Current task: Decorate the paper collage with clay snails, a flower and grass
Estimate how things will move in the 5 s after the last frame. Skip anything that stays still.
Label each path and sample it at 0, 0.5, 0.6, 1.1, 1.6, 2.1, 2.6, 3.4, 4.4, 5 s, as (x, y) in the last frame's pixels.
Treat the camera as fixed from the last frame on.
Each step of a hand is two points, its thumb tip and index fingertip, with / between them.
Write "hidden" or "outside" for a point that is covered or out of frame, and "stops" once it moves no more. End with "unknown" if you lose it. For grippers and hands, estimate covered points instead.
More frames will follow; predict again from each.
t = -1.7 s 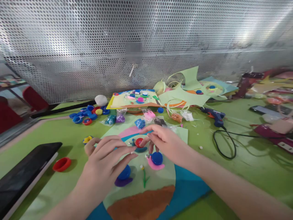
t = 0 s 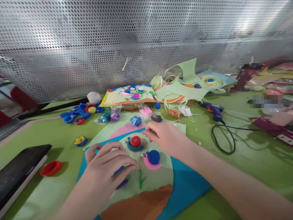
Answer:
small white clay piece: (144, 132) (143, 134) (143, 134) (143, 134) (143, 133) (143, 133) (143, 134) (143, 134) (131, 158) (138, 139)
right hand: (145, 131)/(149, 137) (145, 133)/(149, 138) (145, 133)/(149, 138) (145, 133)/(149, 137) (146, 132)/(149, 136) (146, 133)/(149, 136) (146, 133)/(149, 137) (147, 133)/(149, 137) (129, 161)/(133, 169) (138, 137)/(138, 143)

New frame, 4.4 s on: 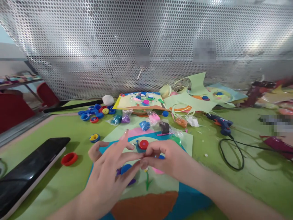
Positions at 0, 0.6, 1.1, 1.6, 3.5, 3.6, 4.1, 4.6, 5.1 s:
small white clay piece: (143, 158) (149, 141) (148, 142) (149, 142) (154, 135) stops
left hand: (139, 158)/(140, 159) (134, 148)/(110, 117) (137, 152)/(139, 143) (138, 154)/(140, 139) (144, 161)/(155, 151) (145, 163)/(154, 151) (143, 171)/(153, 148) (138, 172)/(154, 148) (139, 168)/(148, 142)
right hand: (141, 160)/(145, 167) (150, 140)/(149, 145) (150, 142)/(147, 145) (152, 141)/(149, 145) (156, 136)/(155, 139) stops

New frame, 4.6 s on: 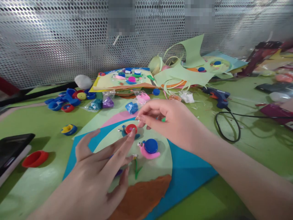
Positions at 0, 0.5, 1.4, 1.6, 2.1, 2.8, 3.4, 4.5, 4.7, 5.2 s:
small white clay piece: (137, 118) (136, 121) (112, 157) (116, 151) (130, 137) (116, 150) (127, 135) (126, 138) (127, 134) (130, 130)
left hand: (121, 165)/(136, 135) (121, 161)/(127, 128) (104, 160)/(64, 114) (105, 151)/(67, 111) (113, 146)/(114, 149) (113, 154)/(101, 127) (115, 151)/(119, 153) (113, 151)/(120, 135) (114, 151)/(123, 144) (121, 158)/(126, 154)
right hand: (141, 118)/(138, 122) (139, 119)/(136, 124) (117, 155)/(123, 170) (121, 143)/(124, 155) (124, 142)/(128, 140) (124, 151)/(124, 156) (131, 137)/(129, 142) (130, 135)/(127, 143) (131, 132)/(128, 139) (133, 131)/(131, 137)

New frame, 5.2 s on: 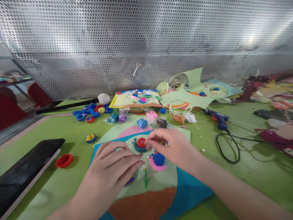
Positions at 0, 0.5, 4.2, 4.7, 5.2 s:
small white clay piece: (146, 142) (149, 138) (144, 145) (138, 159) (137, 157)
left hand: (140, 162)/(143, 160) (144, 161)/(148, 162) (144, 162)/(140, 149) (138, 159)/(140, 159) unknown
right hand: (148, 142)/(146, 147) (151, 136)/(150, 141) (149, 146)/(140, 138) (138, 165)/(137, 158) (137, 159)/(136, 163)

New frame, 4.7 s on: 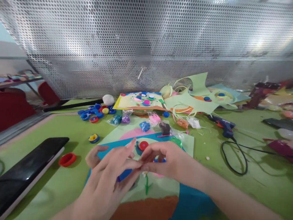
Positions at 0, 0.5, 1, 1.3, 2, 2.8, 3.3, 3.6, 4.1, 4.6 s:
small white clay piece: (141, 164) (139, 161) (141, 155) (136, 165) (137, 162) hidden hidden hidden hidden hidden
right hand: (140, 169)/(139, 163) (139, 163)/(137, 168) (143, 155)/(145, 156) (142, 154)/(141, 159) (143, 158)/(144, 158) (149, 171)/(153, 173) (147, 168)/(152, 177) (147, 164)/(157, 174) (148, 168)/(151, 172) (145, 174)/(144, 173)

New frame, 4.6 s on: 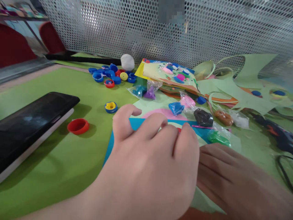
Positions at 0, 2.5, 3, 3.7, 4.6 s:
left hand: (173, 144)/(188, 142) (167, 143)/(176, 148) (171, 138)/(176, 135) (176, 143)/(194, 136) (174, 138)/(186, 115)

